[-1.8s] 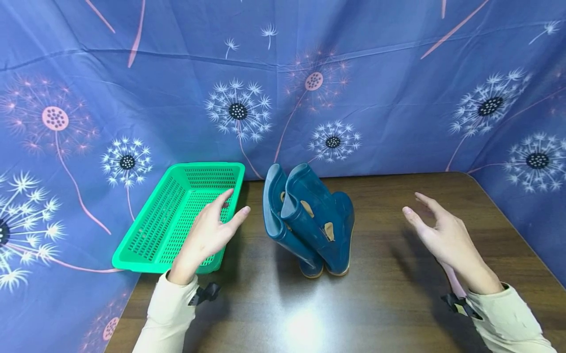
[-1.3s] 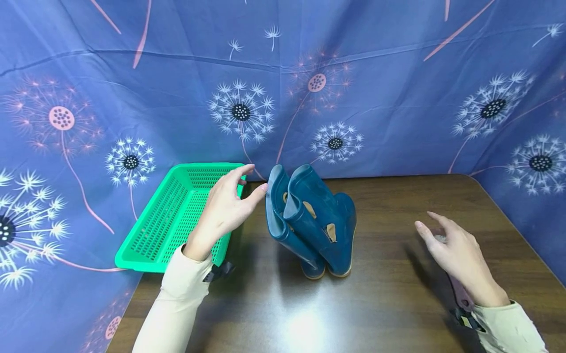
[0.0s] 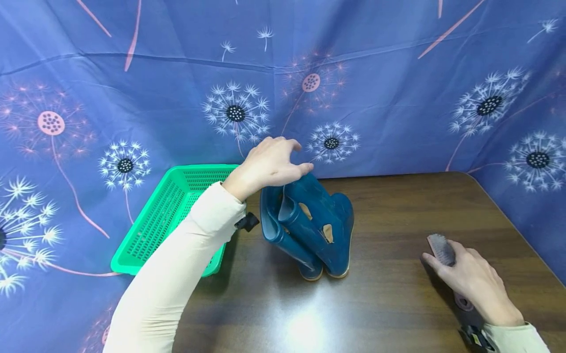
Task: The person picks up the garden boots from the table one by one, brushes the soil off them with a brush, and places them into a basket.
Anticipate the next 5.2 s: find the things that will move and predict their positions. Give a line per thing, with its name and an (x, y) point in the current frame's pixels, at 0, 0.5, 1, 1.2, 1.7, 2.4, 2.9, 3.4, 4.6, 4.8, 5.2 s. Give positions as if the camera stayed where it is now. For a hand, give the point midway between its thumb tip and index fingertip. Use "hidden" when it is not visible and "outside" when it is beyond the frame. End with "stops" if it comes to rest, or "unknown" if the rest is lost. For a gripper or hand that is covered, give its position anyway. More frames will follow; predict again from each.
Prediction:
teal rubber boot: (321, 223) (321, 222) (321, 223) (324, 222) (328, 225) (335, 227) (348, 229) (381, 217) (331, 224) (323, 225) (316, 230)
teal rubber boot: (284, 238) (284, 238) (284, 238) (284, 238) (284, 238) (284, 238) (284, 238) (284, 238) (275, 250) (269, 252) (248, 259)
ragged brown soil clump: (328, 233) (328, 233) (329, 232) (333, 233) (337, 235) (342, 235) (362, 238) hidden (347, 232) (338, 231) (329, 233)
oval brown soil clump: (306, 211) (306, 211) (305, 211) (312, 211) (323, 211) (338, 212) (364, 207) (408, 197) (321, 213) (309, 214) (295, 221)
left hand: (313, 156) (307, 175) (310, 179) (311, 178) (326, 194) (350, 186) (368, 181) (414, 168) (316, 196) (303, 201) (286, 209)
right hand: (448, 249) (453, 268) (452, 281) (451, 282) (453, 281) (448, 279) stops

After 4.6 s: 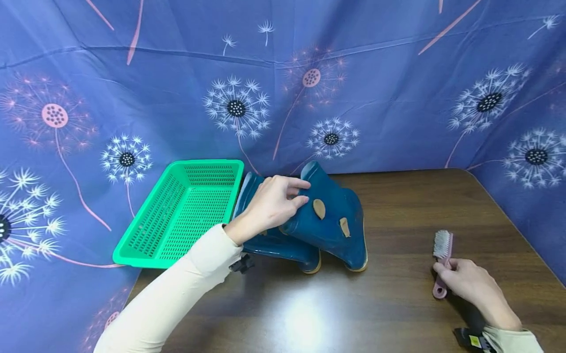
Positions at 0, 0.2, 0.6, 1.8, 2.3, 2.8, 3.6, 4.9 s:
teal rubber boot: (329, 219) (322, 220) (315, 225) (306, 231) stops
teal rubber boot: (274, 243) (268, 246) (246, 252) stops
pink scrub brush: (442, 260) (442, 260) (441, 259) (381, 227) (336, 236) (331, 239) (337, 237) (340, 236)
ragged brown soil clump: (345, 227) (337, 226) (328, 228) (320, 231) stops
oval brown soil clump: (319, 208) (308, 209) (294, 215) (279, 223) stops
left hand: (315, 192) (302, 196) (285, 204) (273, 218) (273, 218) (271, 218) stops
right hand: (449, 272) (448, 272) (448, 271) (394, 229) (348, 245) (341, 250) (347, 250) (352, 248)

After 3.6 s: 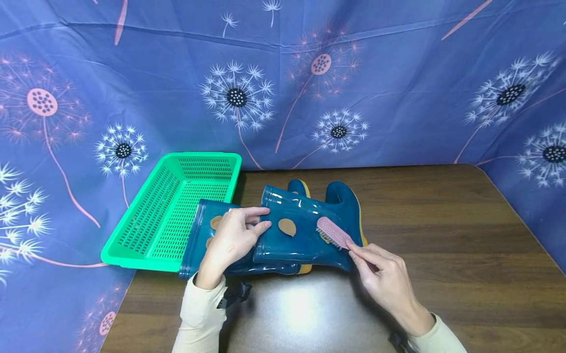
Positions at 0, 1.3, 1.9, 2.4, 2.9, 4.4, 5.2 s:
pink scrub brush: (345, 239) (349, 238) (340, 243) (344, 240) (357, 233) stops
right hand: (356, 252) (361, 251) (352, 256) (357, 252) (369, 245) stops

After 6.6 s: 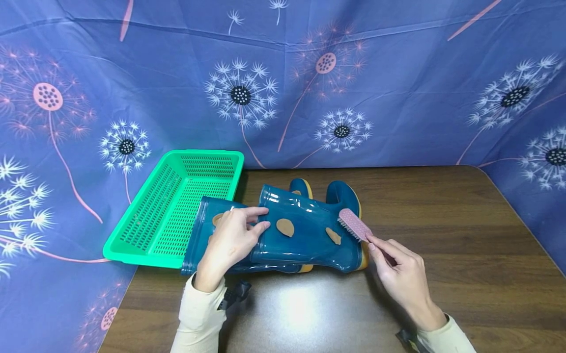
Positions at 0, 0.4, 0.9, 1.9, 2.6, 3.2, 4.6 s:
pink scrub brush: (364, 233) (353, 241) (350, 246) (369, 232) (373, 229) (375, 230) (309, 233)
ragged brown soil clump: (333, 235) (332, 236) hidden hidden hidden hidden (377, 231)
right hand: (376, 246) (366, 253) (366, 257) (380, 244) (382, 243) (385, 239) (317, 244)

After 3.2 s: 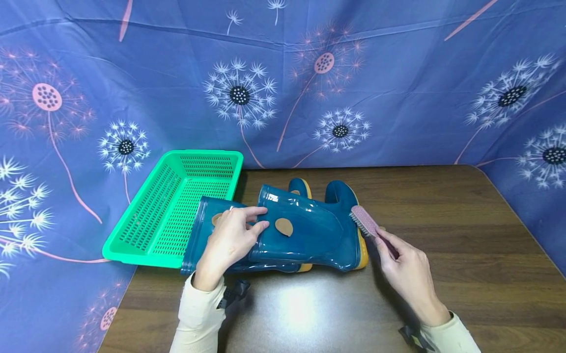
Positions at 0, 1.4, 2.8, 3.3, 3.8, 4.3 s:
pink scrub brush: (373, 229) (308, 232) (310, 229) (321, 223) (325, 226) (316, 229)
oval brown soil clump: (284, 227) (284, 227) (284, 223) (284, 224) (297, 219) hidden
right hand: (383, 238) (316, 243) (320, 239) (329, 234) (332, 233) (327, 237)

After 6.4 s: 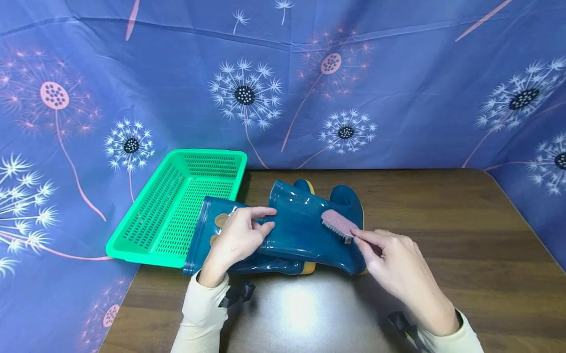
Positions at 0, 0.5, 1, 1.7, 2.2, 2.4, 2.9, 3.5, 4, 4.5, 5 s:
teal rubber boot: (315, 229) (315, 227) (325, 225) (343, 227) (346, 227) (352, 229) (395, 236) (396, 232) (362, 227) (333, 219) (311, 220)
pink scrub brush: (350, 230) (386, 230) (398, 220) (482, 250) (475, 252) (474, 254) (480, 254) (479, 254) (477, 250) (475, 249) (452, 247)
oval brown soil clump: (347, 239) (376, 238) (406, 236) stops
left hand: (281, 220) (277, 215) (301, 209) (355, 199) (364, 205) (371, 200) (412, 179) (404, 178) (368, 172) (316, 172) (265, 202)
right hand: (363, 235) (396, 233) (410, 225) (500, 259) (494, 264) (493, 264) (497, 264) (492, 262) (494, 257) (489, 256) (469, 253)

